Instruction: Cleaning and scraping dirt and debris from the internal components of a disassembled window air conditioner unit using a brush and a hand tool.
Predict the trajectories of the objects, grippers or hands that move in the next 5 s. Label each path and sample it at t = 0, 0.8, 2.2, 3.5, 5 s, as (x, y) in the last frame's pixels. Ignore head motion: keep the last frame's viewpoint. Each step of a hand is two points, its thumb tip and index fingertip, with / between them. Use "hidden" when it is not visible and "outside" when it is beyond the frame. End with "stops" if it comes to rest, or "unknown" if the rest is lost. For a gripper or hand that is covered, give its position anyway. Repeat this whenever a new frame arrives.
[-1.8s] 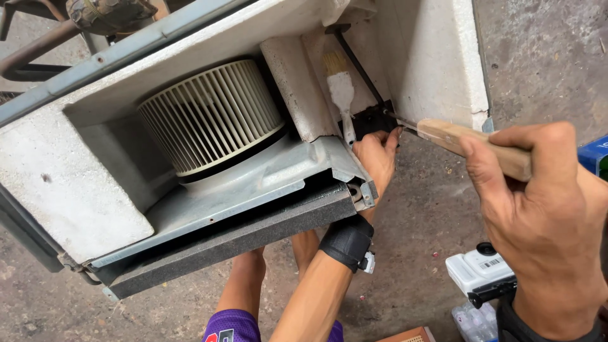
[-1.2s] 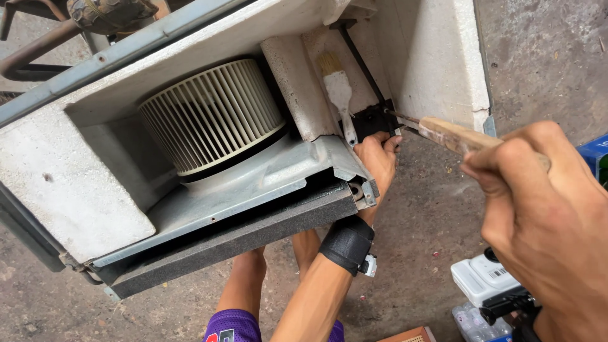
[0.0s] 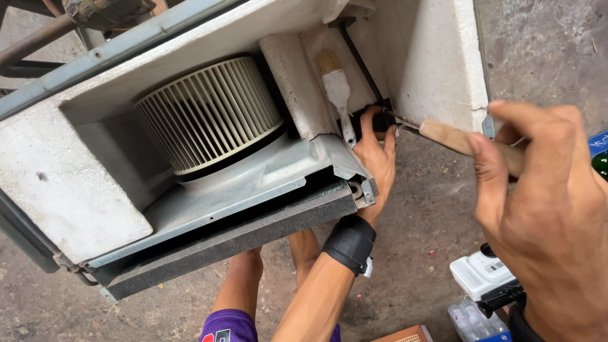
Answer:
wooden-handled screwdriver: (454, 140) (459, 140) (471, 152) (513, 185) (513, 251)
black plastic lever rod with flat end: (363, 65) (363, 65) (363, 65) (377, 74) (399, 72)
left hand: (391, 126)/(372, 105) (392, 121)/(383, 108) (389, 123)/(383, 112) (385, 111)/(371, 109) (397, 100)/(382, 98)
right hand: (477, 142)/(502, 112) (473, 158)/(491, 110) (467, 187)/(484, 144) (525, 248)/(563, 240) (553, 304)/(595, 311)

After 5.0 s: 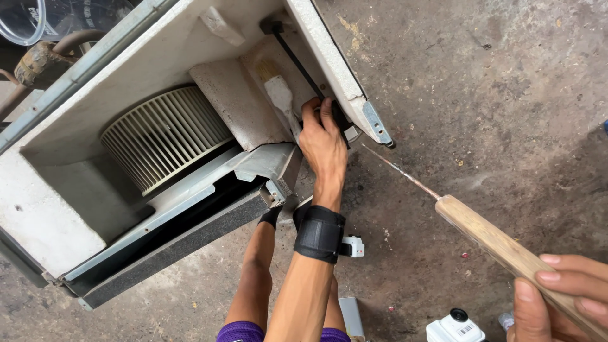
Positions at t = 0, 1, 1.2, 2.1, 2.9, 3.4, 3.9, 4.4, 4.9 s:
wooden-handled screwdriver: (480, 231) (437, 232) (438, 232) (502, 291) outside outside outside outside outside
black plastic lever rod with flat end: (304, 74) (295, 75) (286, 73) (353, 180) outside outside (4, 115) (78, 81) (41, 97)
left hand: (326, 98)/(321, 99) (328, 97)/(318, 84) (319, 88)/(308, 81) (393, 203)/(379, 196) outside outside outside outside/(13, 77) outside
right hand: (528, 285)/(573, 289) (442, 245)/(474, 217) (444, 244)/(473, 215) (516, 293)/(550, 262) outside outside outside outside outside

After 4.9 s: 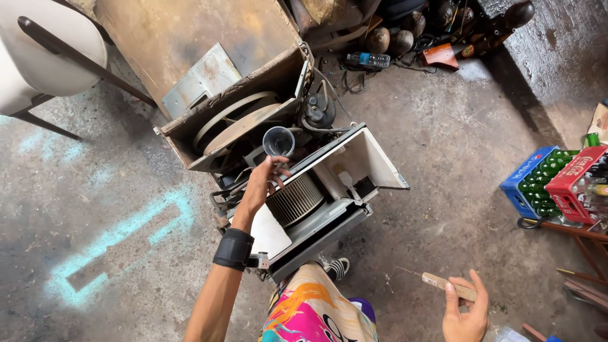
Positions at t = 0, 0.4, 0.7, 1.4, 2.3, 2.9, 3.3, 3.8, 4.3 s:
wooden-handled screwdriver: (437, 282) (436, 274) (425, 242) (356, 193) (352, 181) (357, 180) (378, 173) (366, 167) (355, 165)
white paintbrush: (348, 181) (348, 181) (348, 181) (348, 181) (365, 167) (383, 173) (390, 179) (365, 151) (361, 146)
black plastic lever rod with flat end: (268, 176) (264, 166) (261, 158) (253, 140) stops
left hand: (271, 159)/(287, 163) (263, 159)/(278, 157) (257, 166)/(255, 154) (355, 216)/(359, 199) (361, 194)/(358, 186) (370, 193)/(362, 185) (391, 183)/(385, 174) (375, 168)/(367, 163) (364, 169)/(358, 166)
right hand: (449, 285)/(474, 272) (446, 279)/(466, 264) (428, 255)/(446, 247) (347, 225)/(347, 209) (374, 187)/(375, 175) (384, 181)/(388, 176) (388, 184)/(391, 181) (365, 162)/(367, 151) (363, 151)/(361, 145)

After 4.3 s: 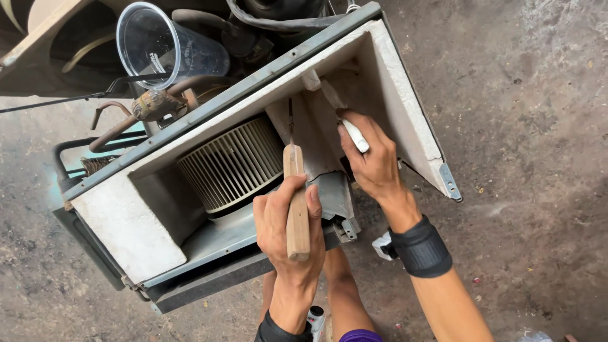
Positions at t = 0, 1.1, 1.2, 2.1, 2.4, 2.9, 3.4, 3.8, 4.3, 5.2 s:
wooden-handled screwdriver: (294, 173) (299, 179) (300, 179) (304, 178) (306, 179) (310, 179) (314, 180) (321, 182) (333, 184) (361, 208)
white paintbrush: (342, 114) (362, 137) (363, 131) (356, 119) (364, 140) (370, 157) (389, 177) (388, 171) (399, 198) (388, 214)
left hand: (316, 185)/(301, 177) (318, 187)/(304, 176) (320, 187)/(305, 176) (322, 186)/(307, 175) (325, 188)/(310, 176) (328, 186)/(315, 175) (328, 187)/(316, 179) (333, 190)/(321, 180) (341, 197)/(329, 184) (375, 220)/(362, 199)
right hand: (343, 127)/(345, 113) (349, 138)/(355, 130) (355, 135)/(361, 130) (348, 133)/(353, 120) (354, 136)/(362, 139) (356, 157)/(362, 154) (375, 180)/(378, 179) (372, 174)/(377, 168) (380, 199)/(385, 195) (376, 221)/(383, 219)

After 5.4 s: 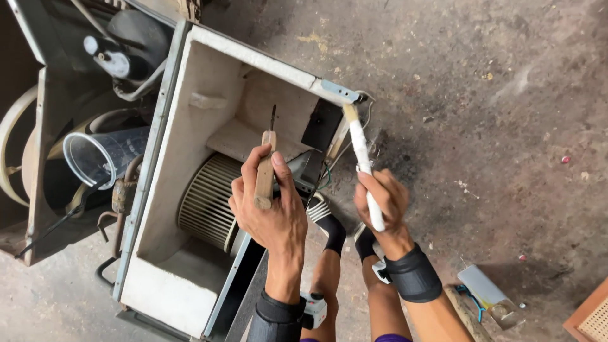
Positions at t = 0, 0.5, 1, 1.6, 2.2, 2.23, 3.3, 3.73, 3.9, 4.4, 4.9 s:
wooden-handled screwdriver: (268, 154) (269, 155) (271, 154) (272, 152) (275, 154) (274, 154) (281, 164) (287, 164) (291, 164) (292, 162) (291, 158)
white paintbrush: (363, 161) (366, 142) (369, 160) (370, 136) (345, 168) (345, 171) (345, 187) (353, 176) (353, 186) (349, 182) (370, 162)
left hand: (281, 154)/(268, 148) (283, 155)/(270, 148) (284, 154)/(271, 147) (284, 151)/(272, 146) (287, 152)/(274, 147) (286, 152)/(274, 147) (289, 154)/(274, 148) (293, 157)/(275, 149) (295, 158)/(278, 151) (296, 163)/(280, 151) (294, 150)/(280, 144)
right hand: (354, 177)/(361, 168) (359, 157)/(363, 150) (373, 165)/(372, 166) (375, 148)/(374, 141) (352, 175)/(348, 174) (354, 177)/(349, 177) (344, 205)/(346, 198) (352, 193)/(350, 186) (351, 205)/(351, 196) (351, 201)/(352, 193) (367, 183)/(367, 175)

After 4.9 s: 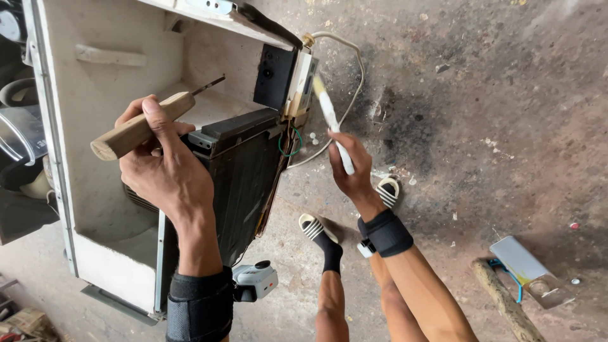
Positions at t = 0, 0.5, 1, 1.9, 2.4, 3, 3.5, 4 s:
wooden-handled screwdriver: (163, 114) (163, 106) (155, 102) (126, 82) (139, 111) (140, 107) (141, 94) (130, 80)
white paintbrush: (332, 121) (329, 101) (334, 96) outside (312, 14) outside outside outside
left hand: (150, 102)/(156, 100) (147, 94)/(154, 94) (143, 88)/(149, 89) (116, 82)/(125, 84) (124, 114)/(131, 120) (122, 109)/(128, 115) (126, 98)/(127, 104) (118, 84)/(122, 88)
right hand: (329, 147)/(330, 137) (329, 124)/(329, 112) (336, 114)/(338, 103) (330, 3)/(334, 1) outside/(325, 13) outside outside outside

